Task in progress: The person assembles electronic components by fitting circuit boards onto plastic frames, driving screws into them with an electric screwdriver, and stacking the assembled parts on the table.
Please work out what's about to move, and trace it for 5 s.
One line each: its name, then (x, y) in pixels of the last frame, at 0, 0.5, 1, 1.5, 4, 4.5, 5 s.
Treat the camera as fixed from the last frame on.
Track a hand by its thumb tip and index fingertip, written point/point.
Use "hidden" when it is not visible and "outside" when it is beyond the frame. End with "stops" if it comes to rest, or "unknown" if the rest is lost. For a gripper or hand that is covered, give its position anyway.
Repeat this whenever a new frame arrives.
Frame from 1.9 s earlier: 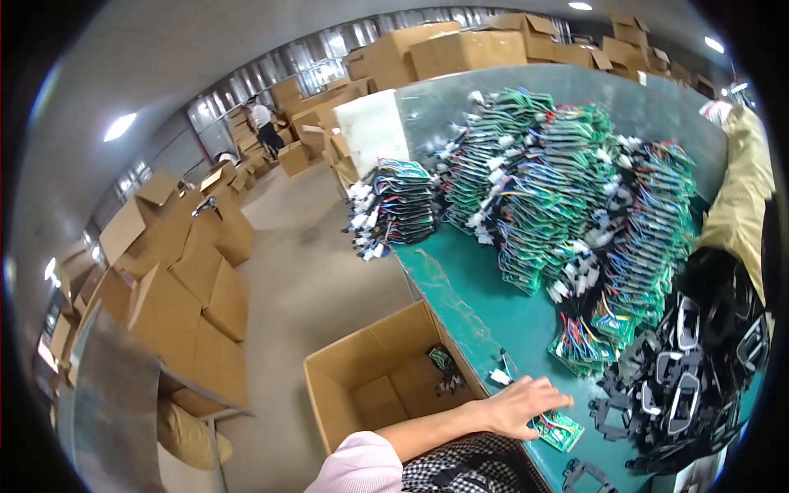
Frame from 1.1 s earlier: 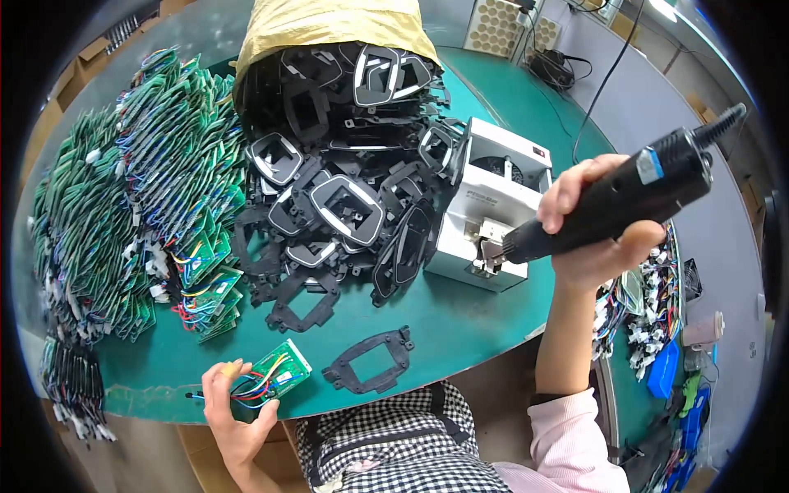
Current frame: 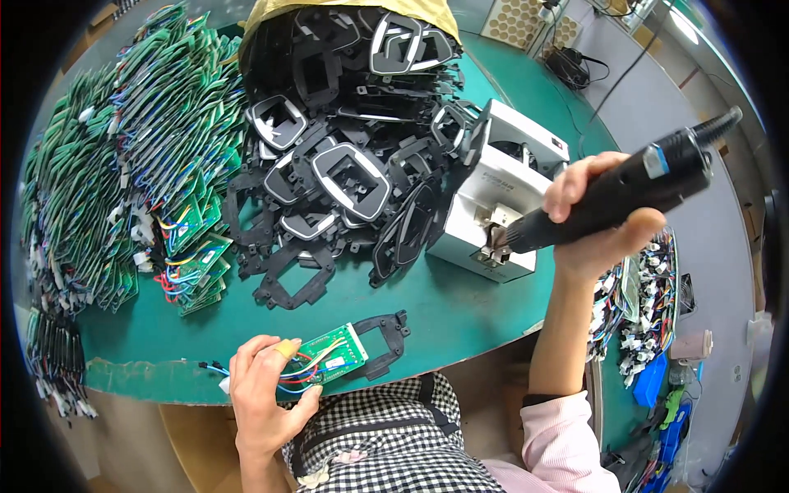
black electric screwdriver: (610, 197) (515, 266) (490, 274) (466, 243) hidden hidden hidden
green circuit board with wires: (325, 356) (367, 345) (368, 343) (371, 341) hidden hidden (402, 327)
left hand: (312, 391)/(296, 349) (351, 376)/(340, 335) (353, 372)/(343, 333) (354, 369)/(345, 331) (398, 336)/(383, 308) (397, 334)/(376, 317) (390, 341)/(380, 326)
right hand: (675, 241)/(599, 160) (581, 327)/(481, 229) (518, 349)/(441, 242) (463, 318)/(412, 258) unknown

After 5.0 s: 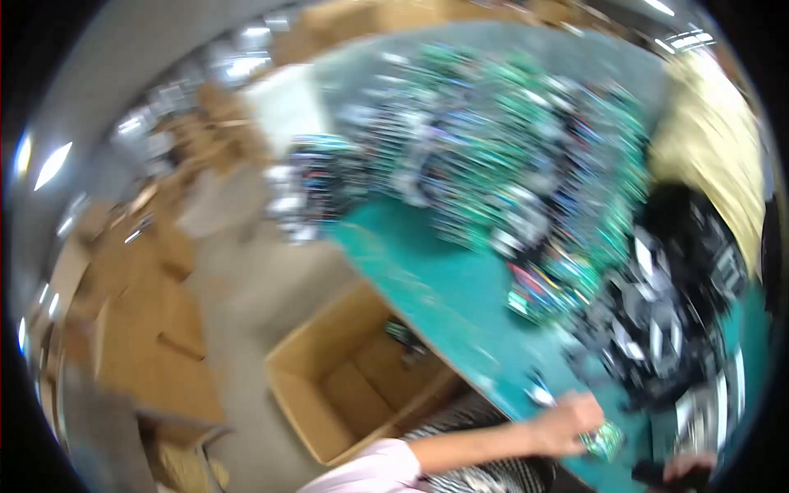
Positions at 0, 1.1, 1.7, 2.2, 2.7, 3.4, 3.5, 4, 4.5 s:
black electric screwdriver: hidden (676, 467) (662, 475) hidden (683, 440) (648, 447) (642, 451) (660, 455) (651, 466)
green circuit board with wires: (599, 438) (595, 429) (597, 430) (595, 427) (597, 425) (593, 417) (596, 416) (598, 426) (599, 426)
left hand: (584, 440)/(591, 426) (570, 438)/(580, 420) (571, 440)/(582, 423) (569, 433)/(582, 420) (578, 425)/(586, 418) stops

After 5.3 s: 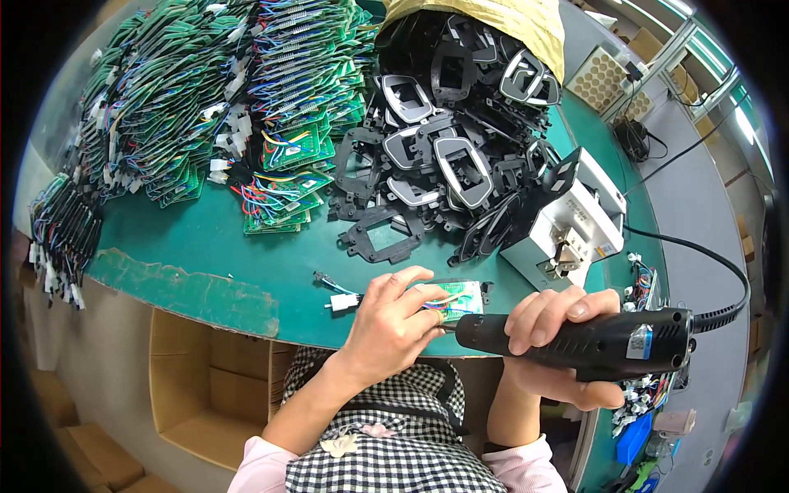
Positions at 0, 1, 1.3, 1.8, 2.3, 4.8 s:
black electric screwdriver: (579, 341) (557, 329) (551, 339) (521, 364) (562, 313) (540, 297)
green circuit board with wires: (452, 302) (453, 300) (453, 300) (455, 297) (448, 307) (465, 315)
left hand: (434, 333)/(440, 318) (428, 314)/(433, 292) (428, 310)/(432, 293) (435, 306)/(432, 298) (419, 300)/(418, 278) (459, 314)/(467, 303)
right hand: (616, 419)/(583, 308) (573, 405)/(544, 298) (553, 419)/(534, 308) (501, 432)/(477, 333) (581, 382)/(537, 278) (644, 315)/(609, 261)

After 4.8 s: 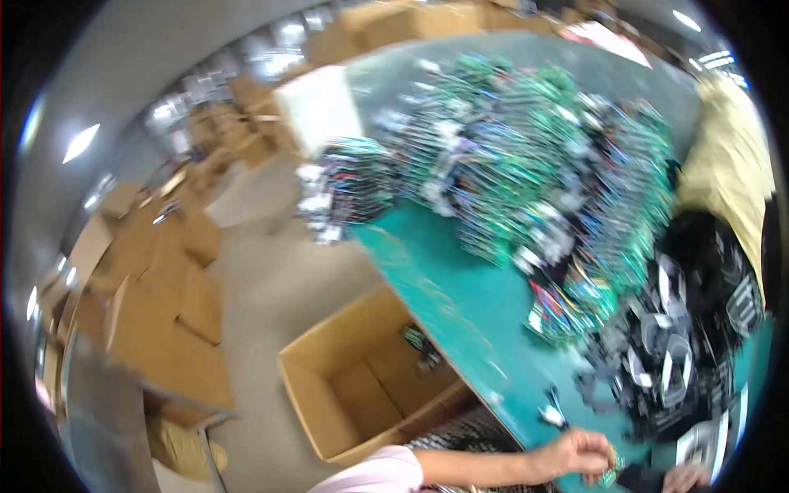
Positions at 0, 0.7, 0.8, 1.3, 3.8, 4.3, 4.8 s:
black electric screwdriver: (653, 481) (689, 458) (689, 452) (681, 450) hidden hidden hidden
green circuit board with wires: (607, 468) (588, 463) (587, 463) (583, 464) (344, 147) (361, 140) (345, 143)
black plastic frame: hidden hidden hidden hidden (347, 152) (363, 145) hidden
left hand: (605, 466)/(614, 461) (573, 472)/(592, 442) (572, 472)/(589, 446) (574, 471)/(587, 451) (337, 149)/(337, 143) (350, 142)/(348, 138) (442, 137)/(445, 113)

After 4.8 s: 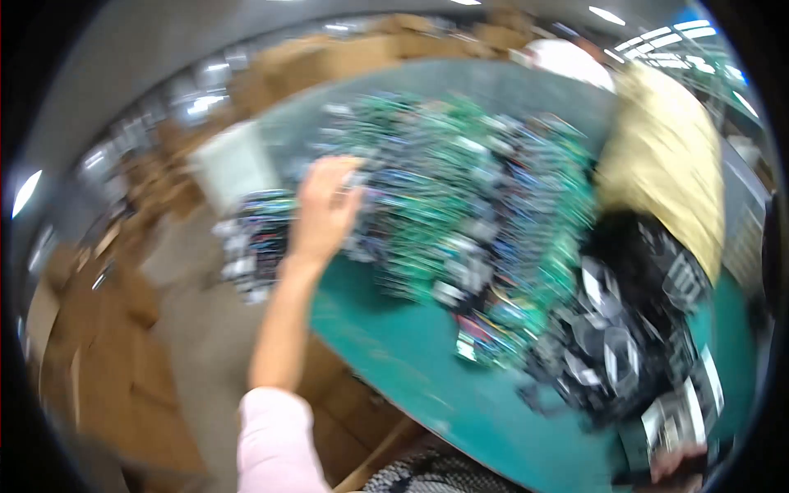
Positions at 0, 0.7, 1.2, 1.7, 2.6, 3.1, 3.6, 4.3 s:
black electric screwdriver: (672, 466) (663, 485) hidden hidden hidden hidden (673, 475) hidden
black plastic frame with silver rim: (620, 361) (623, 363) (611, 381) (561, 466) hidden hidden (548, 460) (548, 460)
green circuit board with wires: hidden hidden hidden hidden (520, 323) (494, 304) (472, 412) (462, 414)
left hand: (355, 195)/(356, 171) (611, 368)/(612, 366) (597, 387)/(600, 379) (557, 453)/(556, 450) (516, 359)/(513, 349) (465, 305)/(464, 301) (456, 449)/(454, 425) (442, 441)/(452, 403)

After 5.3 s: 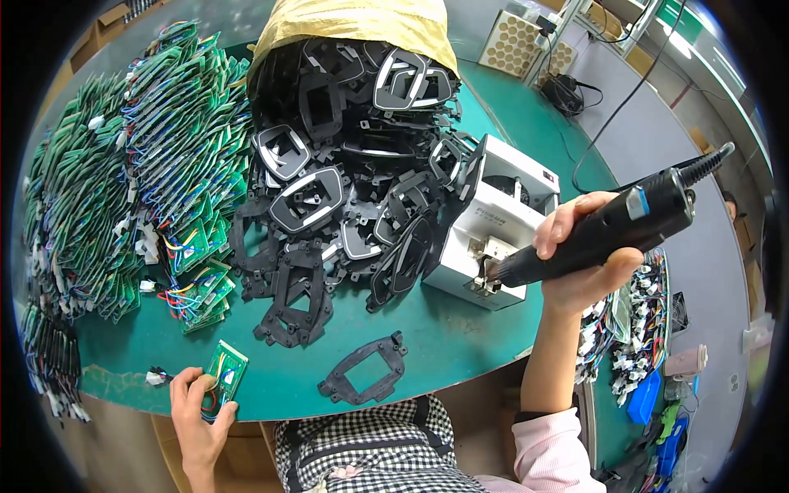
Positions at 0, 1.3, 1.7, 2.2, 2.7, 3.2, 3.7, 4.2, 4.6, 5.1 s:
black electric screwdriver: (598, 232) (600, 247) (594, 238) (494, 292) (437, 290) (512, 287) (577, 282) (626, 277) (627, 245) (602, 240)
black plastic frame with silver rim: (364, 370) (364, 370) (364, 370) (378, 371) (374, 363) hidden hidden hidden (385, 349) (382, 350)
green circuit board with wires: (224, 372) (261, 376) (286, 379) (374, 367) (367, 362) (369, 351) (382, 324) (397, 349) (381, 344) (378, 346)
left hand: (230, 409)/(210, 386) (258, 421)/(242, 396) (283, 419)/(269, 397) (365, 401)/(358, 380) (360, 395)/(351, 375) (381, 375)/(368, 374) (388, 363)/(375, 347) (389, 375)/(382, 347) (351, 372)/(358, 362) (349, 371)/(354, 359)
right hand: (648, 263)/(580, 200) (651, 288)/(590, 212) (653, 270)/(584, 205) (552, 341)/(464, 260) (483, 325)/(418, 255) (494, 325)/(414, 264) unknown

